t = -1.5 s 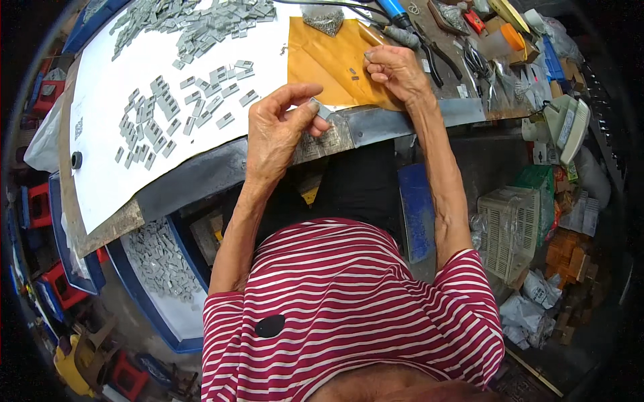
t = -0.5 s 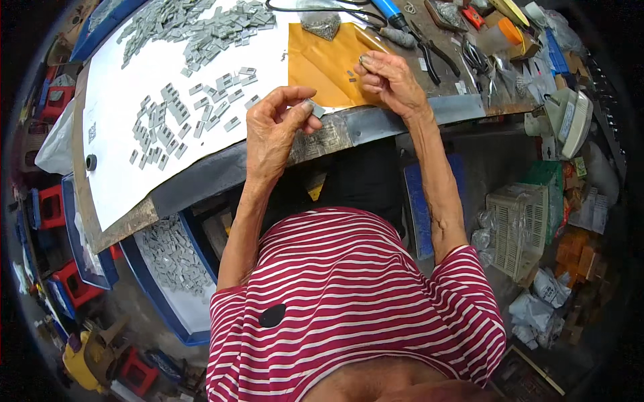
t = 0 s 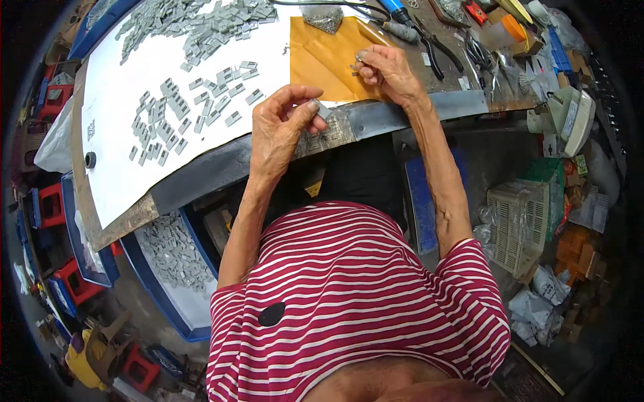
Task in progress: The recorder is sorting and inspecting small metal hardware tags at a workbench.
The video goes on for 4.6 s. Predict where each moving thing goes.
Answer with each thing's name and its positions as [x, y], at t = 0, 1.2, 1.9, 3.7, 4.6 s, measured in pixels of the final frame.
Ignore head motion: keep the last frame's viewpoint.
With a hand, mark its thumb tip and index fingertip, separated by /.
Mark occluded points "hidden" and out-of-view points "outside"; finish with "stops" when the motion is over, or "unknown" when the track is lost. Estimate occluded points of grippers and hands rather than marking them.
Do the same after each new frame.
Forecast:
gray rectangular tag: [322, 110] hidden [318, 101] [332, 96] [334, 90]
small metal clip: [358, 57] [343, 63] [346, 61] hidden [343, 89]
right hand: [360, 54]/[361, 62] [348, 59]/[344, 59] [351, 59]/[347, 58] unknown

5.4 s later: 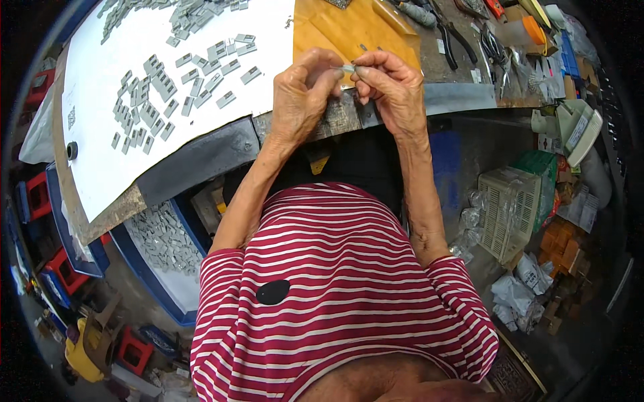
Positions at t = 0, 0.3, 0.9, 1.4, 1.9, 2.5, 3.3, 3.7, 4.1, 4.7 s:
gray rectangular tag: [346, 68] [344, 69] [339, 68] [339, 68] [345, 71] [341, 69] [343, 72] [335, 71] [275, 88] [251, 90]
left hand: [336, 74]/[339, 68] [335, 70]/[337, 63] [335, 72]/[335, 61] [335, 70]/[336, 61] [340, 78]/[339, 69] [334, 79]/[328, 68] [338, 82]/[333, 70] [332, 80]/[324, 69] [280, 94]/[272, 84] [249, 100]/[243, 93]
right hand: [363, 69]/[356, 61] [357, 68]/[352, 64] [353, 68]/[352, 64] [351, 69]/[347, 66] [357, 66]/[355, 64] [355, 64]/[348, 63] [356, 66]/[351, 66] [350, 64]/[344, 65] [362, 61]/[353, 61] [365, 65]/[356, 63]

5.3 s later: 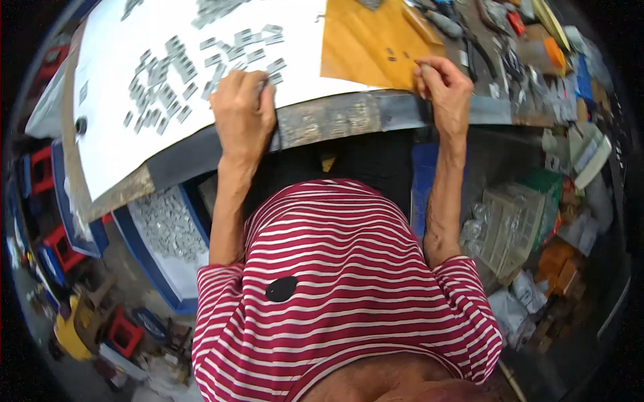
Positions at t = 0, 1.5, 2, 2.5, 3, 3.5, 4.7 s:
small metal clip: hidden hidden [409, 50] [411, 53] [403, 55] [403, 58] [396, 57]
left hand: [269, 89]/[266, 79] outside outside outside [358, 41]/[368, 35] [397, 55]/[388, 57] [393, 52]/[384, 57]
right hand: [423, 66]/[417, 62] [408, 57]/[412, 57] [415, 49]/[410, 53] [416, 55]/[412, 55] [408, 57]/[405, 63] [405, 61]/[404, 61] [401, 57]/[396, 63]

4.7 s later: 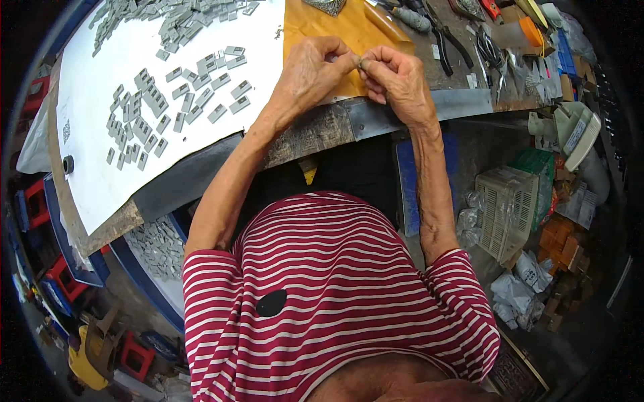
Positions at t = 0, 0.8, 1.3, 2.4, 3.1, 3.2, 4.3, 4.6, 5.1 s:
gray rectangular tag: hidden [349, 59] [342, 61] [352, 73] [356, 78] [355, 77] [357, 92] stops
small metal clip: [359, 62] [363, 63] [365, 63] [363, 75] [366, 80] [367, 80] hidden hidden hidden
left hand: [354, 57]/[347, 64] [349, 57]/[341, 70] [344, 70]/[346, 52] [342, 69]/[340, 64] [349, 83]/[351, 76] [348, 83]/[350, 75] [348, 87]/[353, 86] [348, 86]/[352, 85] [351, 90]/[356, 88]
right hand: [364, 61]/[360, 68] [358, 62]/[359, 68] [371, 61]/[370, 68] [370, 72]/[368, 79] [372, 80]/[371, 85] [373, 80]/[371, 85] [367, 87]/[367, 89] [366, 87]/[364, 88] [366, 92]/[365, 93]

